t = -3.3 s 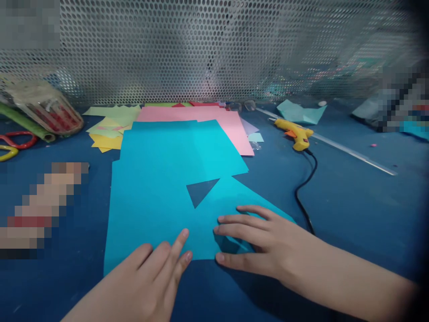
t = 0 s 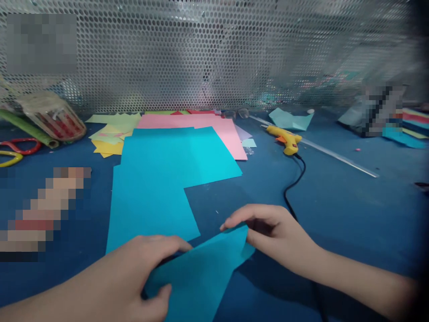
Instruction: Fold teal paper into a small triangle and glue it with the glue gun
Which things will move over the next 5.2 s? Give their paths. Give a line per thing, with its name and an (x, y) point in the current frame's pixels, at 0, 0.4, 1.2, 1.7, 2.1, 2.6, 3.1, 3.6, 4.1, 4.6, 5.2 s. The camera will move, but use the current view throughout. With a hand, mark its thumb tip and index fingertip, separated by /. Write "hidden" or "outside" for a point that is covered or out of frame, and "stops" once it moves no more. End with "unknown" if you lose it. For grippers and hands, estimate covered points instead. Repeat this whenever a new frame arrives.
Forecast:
teal paper with a pointed corner: (198, 273) (190, 267) (187, 259) (187, 262) (186, 260) (180, 268) (180, 269) (181, 265) (183, 264) (182, 253) (183, 251)
left hand: (166, 284)/(189, 252) (164, 278)/(186, 247) (175, 262)/(178, 229) (172, 277)/(176, 232) (172, 270)/(177, 230) (182, 247)/(179, 250) (182, 247)/(177, 250) (185, 243)/(175, 230) (191, 308)/(209, 249) (190, 282)/(204, 234) (192, 286)/(204, 235)
right hand: (236, 229)/(223, 231) (226, 221)/(205, 212) (209, 229)/(199, 217) (211, 229)/(205, 228) (209, 222)/(202, 227) (204, 236)/(198, 239) (200, 236)/(195, 239) (202, 224)/(193, 233) (212, 223)/(196, 224) (218, 214)/(199, 209) (209, 226)/(191, 219)

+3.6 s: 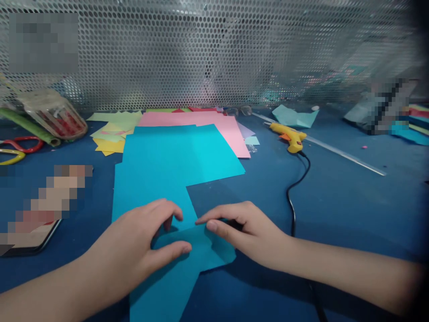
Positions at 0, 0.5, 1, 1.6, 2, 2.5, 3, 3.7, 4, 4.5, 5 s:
teal paper with a pointed corner: (184, 265) (186, 263) (185, 252) (186, 250) (186, 250) (183, 248) (181, 257) (187, 248) (188, 247) (193, 240) (189, 230)
left hand: (188, 242)/(178, 228) (194, 307)/(212, 248) (193, 281)/(207, 233) (195, 286)/(207, 234) (200, 298)/(208, 237) (192, 260)/(189, 212) (178, 235)/(180, 236) (185, 222)/(166, 239) (187, 222)/(162, 237) (183, 218)/(154, 245) (183, 209)/(179, 222)
right hand: (205, 223)/(196, 232) (215, 222)/(199, 223) (221, 213)/(201, 208) (212, 225)/(193, 218) (211, 224)/(191, 216) (199, 257)/(190, 212) (209, 227)/(210, 230) (213, 214)/(209, 205) (217, 210)/(215, 204) (221, 201)/(221, 190) (226, 191)/(238, 170)

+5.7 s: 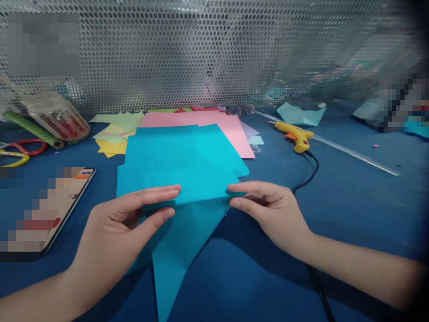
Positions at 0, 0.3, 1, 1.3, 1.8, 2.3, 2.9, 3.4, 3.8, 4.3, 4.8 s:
teal paper with a pointed corner: (188, 221) (187, 221) (186, 222) (186, 222) (192, 220) (192, 219) (190, 197) (203, 220) (195, 218) (192, 205) (192, 207)
left hand: (176, 207)/(178, 192) (178, 215)/(178, 197) (176, 215)/(176, 200) (177, 213)/(177, 198) (176, 216)/(177, 218) (166, 208)/(173, 220) (166, 195)/(142, 153) (165, 226)/(176, 224) (158, 236)/(179, 232) (180, 218)/(178, 222) (180, 213)/(180, 197)
right hand: (227, 201)/(225, 190) (222, 200)/(217, 188) (225, 203)/(226, 202) (227, 201)/(228, 205) (228, 193)/(230, 195) (229, 193)/(230, 193) (231, 192)/(240, 199) (261, 244)/(233, 238) (240, 226)/(229, 227) (226, 209)/(232, 216) (224, 215)/(205, 202)

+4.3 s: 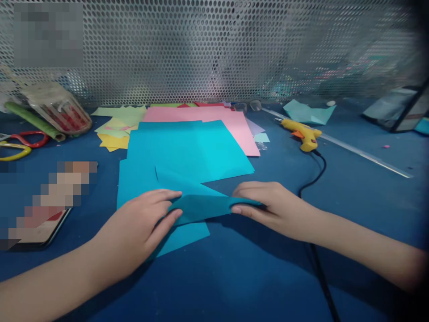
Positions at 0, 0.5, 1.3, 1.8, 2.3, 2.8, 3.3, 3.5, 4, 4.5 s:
left hand: (183, 215)/(180, 219) (184, 210)/(183, 193) (179, 211)/(185, 193) (184, 244)/(199, 234) (179, 246)/(192, 234) (178, 246)/(194, 232) (175, 246)/(197, 232) (178, 253)/(197, 235) (185, 273)/(200, 244) (182, 269)/(197, 242)
right hand: (232, 208)/(236, 214) (229, 213)/(210, 200) (228, 219)/(211, 228) (228, 218)/(210, 225) (230, 215)/(210, 224) (229, 214)/(209, 221) (226, 211)/(213, 217) (228, 211)/(210, 215) (226, 214)/(200, 225) (226, 216)/(197, 224)

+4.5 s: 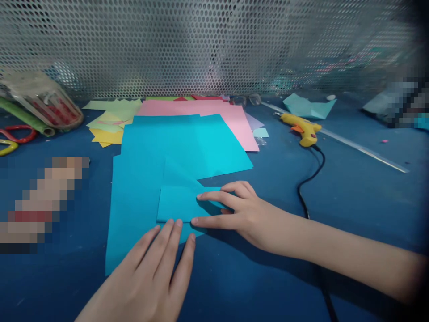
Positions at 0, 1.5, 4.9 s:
left hand: (176, 271)/(192, 242) (143, 247)/(173, 228) unknown
right hand: (223, 214)/(193, 223) (247, 206)/(233, 232) (228, 204)/(220, 209)

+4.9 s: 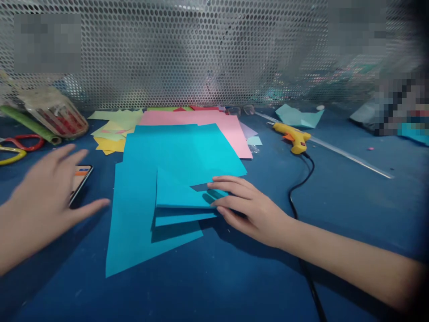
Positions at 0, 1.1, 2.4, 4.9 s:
teal paper with a pointed corner: (184, 200) (196, 244) (199, 235) (210, 247)
right hand: (221, 207)/(214, 213) (211, 218)/(191, 209) (233, 211)/(222, 215) unknown

